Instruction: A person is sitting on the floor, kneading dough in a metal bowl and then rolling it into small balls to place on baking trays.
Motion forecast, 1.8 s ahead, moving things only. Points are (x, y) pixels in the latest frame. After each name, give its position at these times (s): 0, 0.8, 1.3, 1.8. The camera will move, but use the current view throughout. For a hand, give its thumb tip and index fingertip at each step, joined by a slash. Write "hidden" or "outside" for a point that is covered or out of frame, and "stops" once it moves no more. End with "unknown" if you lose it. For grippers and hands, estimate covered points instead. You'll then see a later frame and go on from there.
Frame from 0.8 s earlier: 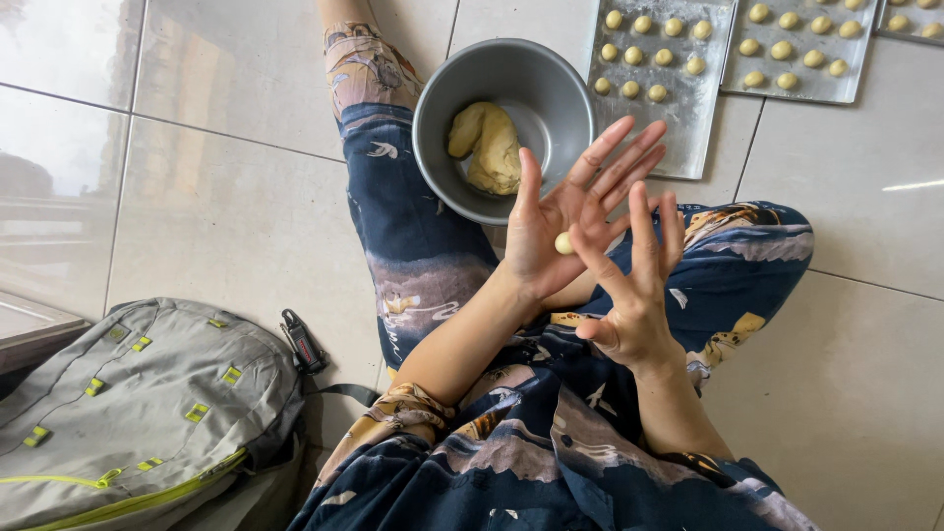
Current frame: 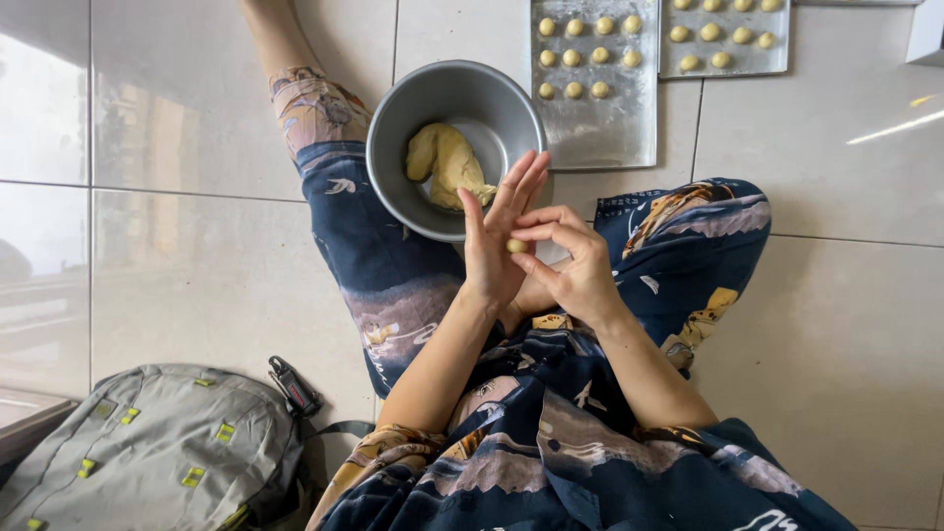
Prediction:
small yellow dough ball: (516, 245) (624, 90) (626, 88) hidden
left hand: (455, 190)/(528, 149) (385, 190)/(429, 155) (387, 189)/(431, 155) (385, 158)/(376, 137)
right hand: (512, 255)/(514, 227) (625, 89)/(630, 87) (643, 100)/(630, 81) (606, 124)/(601, 91)

